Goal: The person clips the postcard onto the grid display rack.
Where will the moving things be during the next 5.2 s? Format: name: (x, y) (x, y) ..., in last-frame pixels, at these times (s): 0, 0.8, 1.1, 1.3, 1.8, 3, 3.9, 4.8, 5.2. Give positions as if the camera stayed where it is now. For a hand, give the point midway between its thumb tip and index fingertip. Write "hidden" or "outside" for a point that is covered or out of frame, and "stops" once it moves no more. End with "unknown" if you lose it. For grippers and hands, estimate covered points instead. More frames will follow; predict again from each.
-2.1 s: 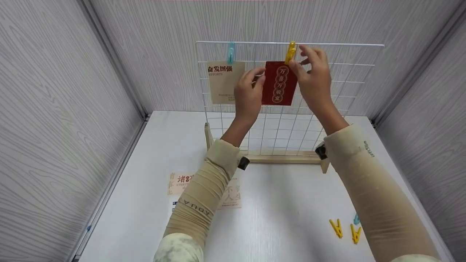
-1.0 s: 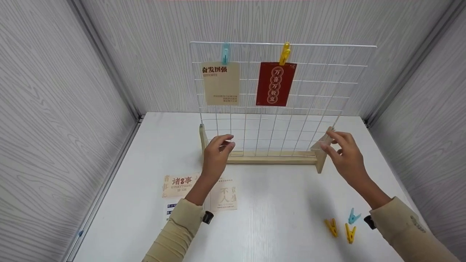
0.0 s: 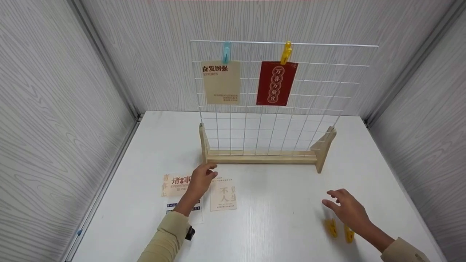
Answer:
pale postcard with large gold characters: (224, 194) (224, 194) (224, 195) (225, 195) (226, 192) (233, 193) (237, 194) (263, 179) (273, 170)
yellow clothespin: (331, 228) (331, 230) (332, 231) (331, 231) (332, 221) (330, 208) (324, 190) (329, 162) (331, 153)
left hand: (215, 165) (213, 170) (212, 172) (212, 173) (212, 170) (220, 166) (223, 168) (247, 155) (258, 145)
right hand: (320, 193) (323, 215) (323, 217) (323, 220) (322, 217) (316, 202) (313, 186) (321, 159) (324, 149)

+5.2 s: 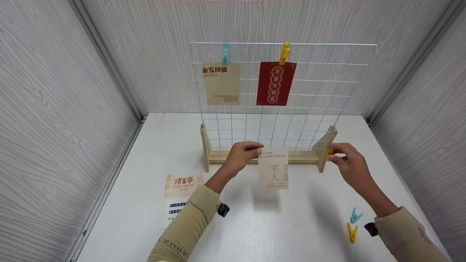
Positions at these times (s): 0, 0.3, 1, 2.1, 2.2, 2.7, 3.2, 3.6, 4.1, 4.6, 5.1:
pale postcard with large gold characters: (273, 169) (280, 164) (298, 146) (318, 112) (319, 110) (325, 96) (329, 88) stops
yellow clothespin: (331, 151) (333, 143) (338, 124) (346, 85) (346, 82) (347, 70) (347, 60) (346, 58) (343, 58) stops
left hand: (259, 145) (266, 139) (285, 121) (307, 86) (308, 84) (317, 71) (322, 63) stops
right hand: (325, 148) (330, 138) (336, 117) (346, 75) (346, 72) (347, 60) (346, 52) (345, 49) (342, 49) stops

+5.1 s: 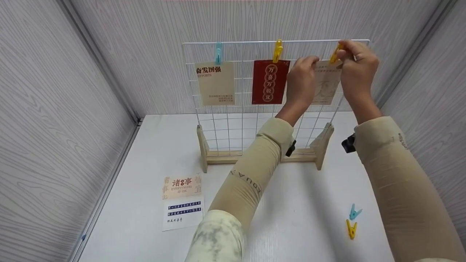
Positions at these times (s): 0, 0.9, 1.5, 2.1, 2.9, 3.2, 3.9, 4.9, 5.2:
left hand: (315, 58) (314, 58) (310, 60) (299, 96) (246, 145) (226, 150) (189, 162) (167, 170) (168, 172)
right hand: (334, 43) (334, 39) (334, 42) (347, 61) (337, 132) (329, 155) (337, 189) (352, 206) (353, 209)

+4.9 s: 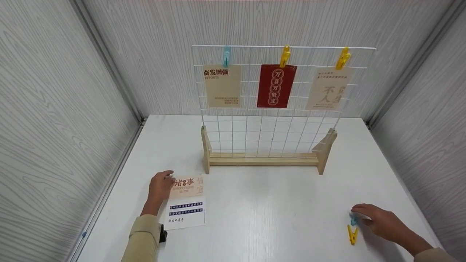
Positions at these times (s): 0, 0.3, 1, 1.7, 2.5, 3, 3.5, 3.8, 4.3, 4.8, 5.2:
peach postcard with red characters: (184, 186) (184, 186) (185, 186) (183, 186) (184, 185) (188, 186) (188, 182) (185, 179) (190, 170) (193, 172) (203, 173)
light blue clothespin: (354, 218) (353, 218) (352, 216) (352, 215) (351, 214) (351, 214) (351, 211) (349, 211) (346, 210) (343, 210) (331, 209)
left hand: (170, 170) (171, 171) (171, 173) (169, 175) (172, 176) (178, 178) (176, 172) (169, 166) (172, 165) (174, 163) (184, 163)
right hand: (353, 213) (354, 215) (355, 214) (355, 213) (354, 212) (354, 212) (352, 211) (349, 209) (344, 205) (338, 200) (327, 196)

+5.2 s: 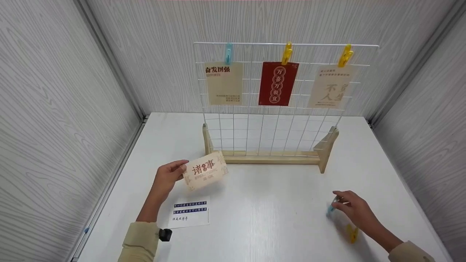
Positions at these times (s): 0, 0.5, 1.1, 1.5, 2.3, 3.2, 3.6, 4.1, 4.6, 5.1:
peach postcard with red characters: (205, 170) (219, 174) (229, 172) (236, 167) (241, 162) (242, 149) (241, 146) (240, 144) (238, 141) (237, 140)
light blue clothespin: (332, 207) (323, 200) (314, 194) (298, 188) (278, 162) (263, 145) (258, 138) (251, 136) (245, 133) (244, 131)
left hand: (185, 160) (199, 163) (209, 159) (216, 156) (223, 148) (224, 138) (223, 135) (223, 131) (221, 129) (221, 128)
right hand: (328, 194) (316, 188) (306, 179) (292, 178) (273, 155) (260, 136) (254, 129) (248, 126) (244, 123) (243, 122)

